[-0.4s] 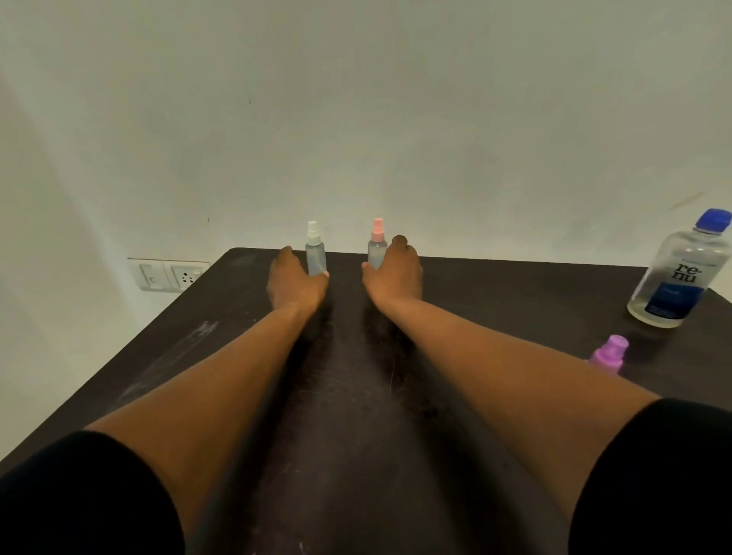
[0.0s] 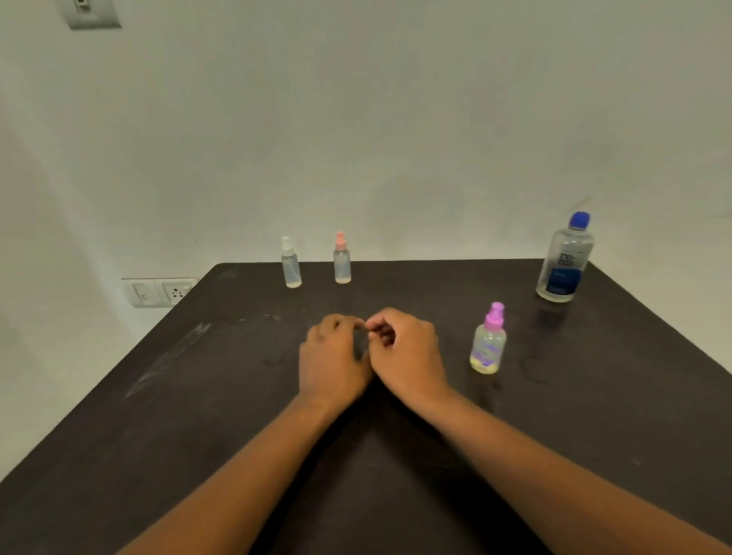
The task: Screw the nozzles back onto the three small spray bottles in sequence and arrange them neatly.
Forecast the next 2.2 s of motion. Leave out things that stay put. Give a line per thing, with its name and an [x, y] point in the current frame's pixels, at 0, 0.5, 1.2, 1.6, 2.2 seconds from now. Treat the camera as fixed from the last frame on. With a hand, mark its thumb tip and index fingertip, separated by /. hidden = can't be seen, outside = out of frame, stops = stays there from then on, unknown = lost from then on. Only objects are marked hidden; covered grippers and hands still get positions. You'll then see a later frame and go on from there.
small spray bottle with purple nozzle: [488, 342] [488, 342] [454, 314] [416, 268] [403, 256]
left hand: [370, 349]/[362, 323] [465, 402]/[433, 358] [432, 354]/[396, 328] [433, 354]/[402, 319] [432, 354]/[402, 319]
right hand: [374, 336]/[363, 329] [503, 367]/[511, 371] [439, 317]/[458, 314] [403, 273]/[418, 272] [393, 262]/[408, 255]

